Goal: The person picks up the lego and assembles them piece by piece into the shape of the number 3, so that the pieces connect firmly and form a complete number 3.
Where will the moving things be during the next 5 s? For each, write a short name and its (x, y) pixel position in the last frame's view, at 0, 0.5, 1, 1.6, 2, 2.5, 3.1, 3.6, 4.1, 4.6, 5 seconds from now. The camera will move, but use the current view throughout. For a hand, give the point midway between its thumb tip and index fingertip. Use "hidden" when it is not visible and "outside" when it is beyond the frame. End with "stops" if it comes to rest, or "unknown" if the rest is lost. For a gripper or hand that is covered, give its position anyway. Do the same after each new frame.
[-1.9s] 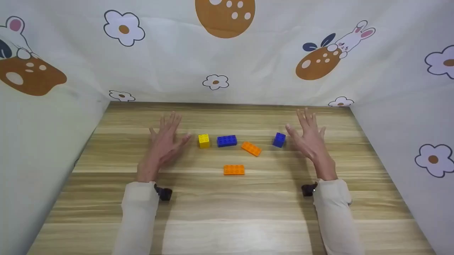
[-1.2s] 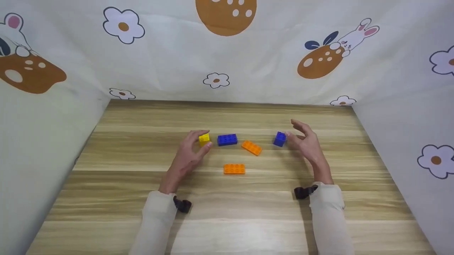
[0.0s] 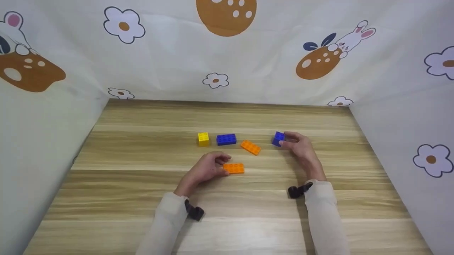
small square blue lego brick: (278, 139) (275, 138) (270, 132) (251, 146) (244, 159) (242, 163) stops
right hand: (280, 140) (276, 139) (270, 131) (252, 147) (244, 160) (242, 165) (242, 168) (241, 170) (240, 162) (251, 141) (246, 137)

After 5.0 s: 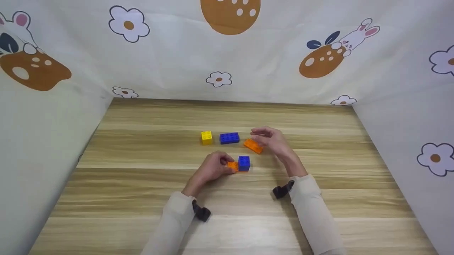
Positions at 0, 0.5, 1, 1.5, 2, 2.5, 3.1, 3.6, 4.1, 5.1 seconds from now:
long blue lego brick: (229, 138) (229, 138) (229, 138) (230, 138) (234, 135) (238, 128) (244, 139) (241, 154) (239, 156) (239, 158)
right hand: (249, 136) (238, 134) (237, 137) (233, 139) (237, 136) (242, 130) (249, 142) (246, 156) (244, 158) (245, 161)

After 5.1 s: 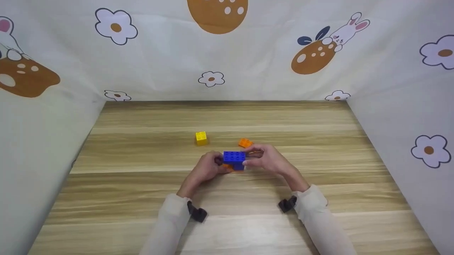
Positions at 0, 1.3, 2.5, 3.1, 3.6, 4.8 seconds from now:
square yellow lego brick: (201, 138) (201, 138) (201, 138) (207, 137) (222, 144) (236, 149)
left hand: (227, 168) (227, 168) (196, 137) (202, 138) (217, 143) (231, 149)

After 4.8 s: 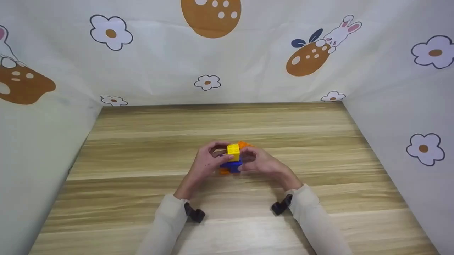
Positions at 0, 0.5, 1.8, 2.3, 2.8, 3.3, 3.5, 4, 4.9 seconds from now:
left hand: (229, 152) (231, 152) (233, 156) (232, 157) (225, 160) stops
right hand: (235, 164) (235, 164) (234, 165) (233, 165) (234, 165) (244, 151) (248, 148) (248, 147) (247, 152)

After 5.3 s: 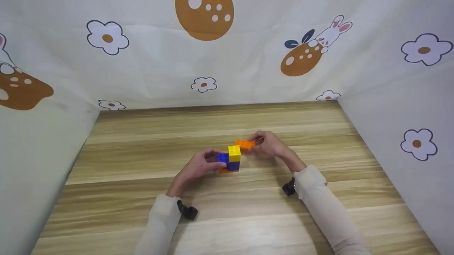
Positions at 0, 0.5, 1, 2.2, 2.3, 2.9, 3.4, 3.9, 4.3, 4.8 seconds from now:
long blue lego brick: (227, 160) (227, 160) (227, 160) (227, 161) (228, 161) (227, 161) (227, 161) (227, 161) (226, 159) (232, 152)
square yellow lego brick: (234, 153) (235, 153) (234, 154) (234, 158) (235, 158) (235, 158) (234, 158) (234, 158) (233, 154) (237, 144)
flat orange lego plate: (245, 145) (245, 132) (235, 139) (229, 149) (228, 149) (229, 149) (229, 149) (229, 149) (228, 145) (231, 134)
left hand: (222, 161) (222, 162) (222, 161) (222, 160) (222, 160) (223, 160) (222, 160) (222, 160) (221, 158) (225, 150)
right hand: (246, 148) (247, 137) (237, 143) (230, 152) (230, 152) (231, 152) (231, 153) (231, 153) (231, 148) (237, 149)

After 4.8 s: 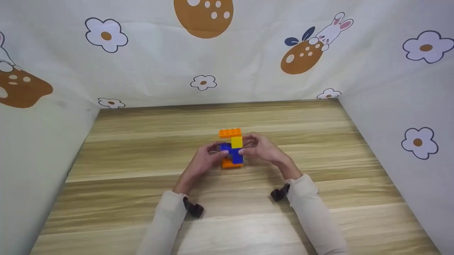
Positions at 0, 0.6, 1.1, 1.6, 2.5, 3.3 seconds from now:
small square blue lego brick: (238, 159) (239, 151) stops
square yellow lego brick: (237, 142) (236, 132) stops

